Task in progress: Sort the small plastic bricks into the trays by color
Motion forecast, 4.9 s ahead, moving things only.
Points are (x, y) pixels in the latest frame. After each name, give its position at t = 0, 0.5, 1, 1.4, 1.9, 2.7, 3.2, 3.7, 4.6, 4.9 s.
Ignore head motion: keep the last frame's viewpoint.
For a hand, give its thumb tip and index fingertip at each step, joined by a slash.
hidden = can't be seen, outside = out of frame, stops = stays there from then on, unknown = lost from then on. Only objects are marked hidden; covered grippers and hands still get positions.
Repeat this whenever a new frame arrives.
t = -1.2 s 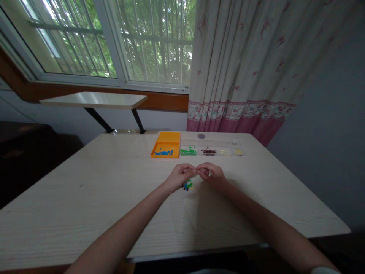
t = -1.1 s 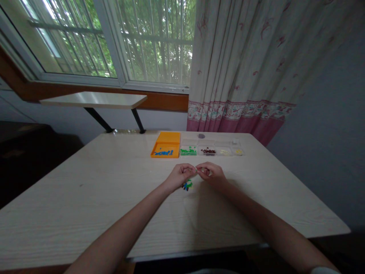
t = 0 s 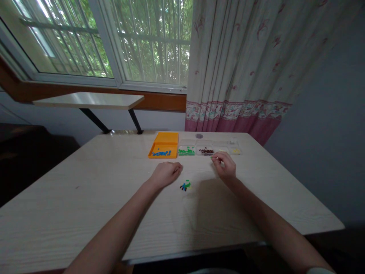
small green brick: (212, 158) (210, 158) (195, 148) hidden hidden hidden hidden hidden hidden hidden
small green brick: hidden hidden hidden hidden hidden (190, 173) (190, 170) (209, 153) (201, 155) (193, 146)
left hand: (181, 169)/(181, 171) (182, 171)/(181, 172) (182, 171)/(181, 173) (184, 179)/(186, 179) (184, 180)/(186, 180) (188, 178)/(189, 178) (188, 171)/(189, 172) (186, 175)/(187, 175) stops
right hand: (214, 159)/(212, 158) (212, 160)/(211, 159) (196, 150)/(195, 151) (196, 152)/(194, 151) (195, 171)/(192, 171) (193, 174)/(191, 174) (192, 173)/(190, 171) (210, 155)/(208, 154) (203, 157)/(201, 155) (195, 147)/(195, 147)

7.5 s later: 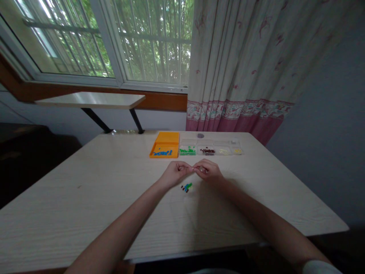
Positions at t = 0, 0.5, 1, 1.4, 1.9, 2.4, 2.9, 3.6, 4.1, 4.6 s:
small cream brick: (193, 167) (210, 152) (223, 149) hidden hidden hidden hidden hidden hidden hidden
bright green brick: (190, 184) (190, 184) (190, 184) (190, 184) (189, 184) (189, 181) (191, 178) (190, 167) (180, 154) (183, 154)
left hand: (194, 169)/(193, 171) (184, 169)/(184, 170) (184, 174)/(184, 176) (183, 179)/(184, 182) (181, 178)/(183, 180) (184, 178)/(186, 179) (189, 179)/(190, 177) (188, 169)/(187, 167) (179, 158)/(177, 156) (183, 157)/(182, 155)
right hand: (195, 170)/(193, 168) (212, 154)/(210, 154) (225, 149)/(223, 149) (221, 151)/(219, 151) (193, 186)/(190, 184) (195, 181)/(192, 179) (195, 179)/(192, 177) (196, 173)/(194, 169) (198, 180)/(196, 179) (196, 176)/(194, 176)

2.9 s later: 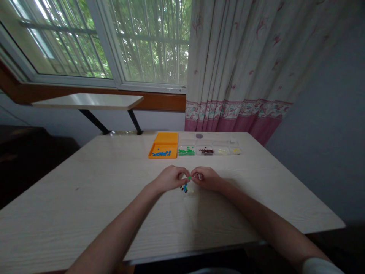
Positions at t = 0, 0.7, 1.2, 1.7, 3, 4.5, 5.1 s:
bright green brick: (189, 178) (189, 167) (178, 155) (182, 154) hidden hidden hidden
tiny green brick: hidden (193, 180) (193, 178) (192, 175) (192, 169) (184, 158) (182, 148)
left hand: (188, 180)/(189, 177) (186, 169)/(186, 167) (178, 159)/(176, 156) (182, 158)/(180, 156) (189, 172)/(190, 171) (182, 161)/(181, 160) (180, 149)/(180, 149)
right hand: (194, 179)/(191, 177) (195, 174)/(193, 170) (197, 180)/(195, 180) (195, 176)/(193, 176) (194, 171)/(193, 172) (196, 190)/(194, 188) (197, 188)/(194, 187)

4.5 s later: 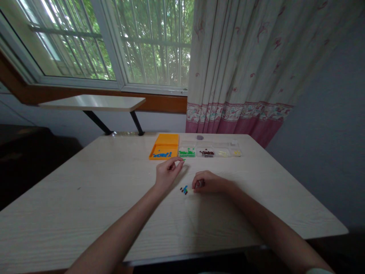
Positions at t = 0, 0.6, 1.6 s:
tiny green brick: (184, 160) (183, 149) hidden
pale yellow brick: (192, 192) (193, 189) (194, 169)
left hand: (182, 162)/(182, 161) (181, 150)/(181, 150) (195, 170)/(193, 172)
right hand: (196, 192)/(194, 190) (197, 190)/(195, 189) (196, 171)/(195, 170)

